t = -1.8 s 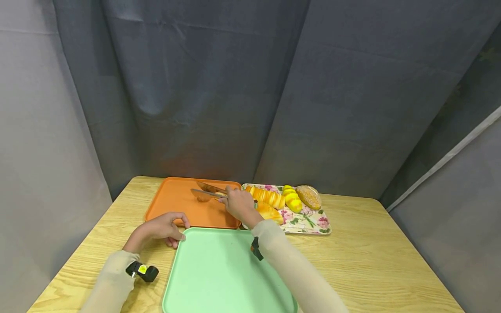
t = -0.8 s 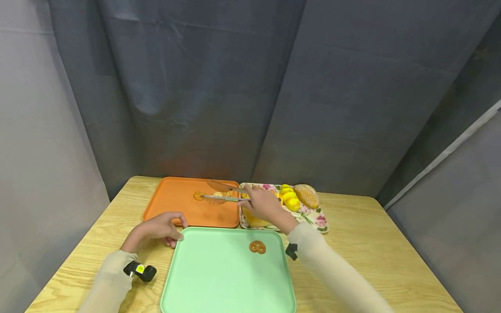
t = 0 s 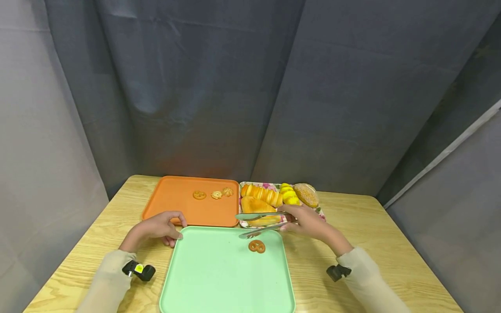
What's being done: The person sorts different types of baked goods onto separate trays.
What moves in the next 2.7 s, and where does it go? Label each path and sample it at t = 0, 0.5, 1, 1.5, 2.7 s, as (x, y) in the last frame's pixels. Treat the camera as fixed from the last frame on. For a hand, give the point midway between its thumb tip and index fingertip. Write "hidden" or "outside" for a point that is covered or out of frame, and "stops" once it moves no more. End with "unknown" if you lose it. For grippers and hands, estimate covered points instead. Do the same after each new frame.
metal tongs: (266, 222) (272, 233) (273, 233) (273, 232) (247, 203)
dark brown pretzel cookie: (257, 246) (257, 246) (257, 246) (254, 245) (224, 209)
right hand: (285, 219) (294, 227) (294, 228) (294, 226) (267, 201)

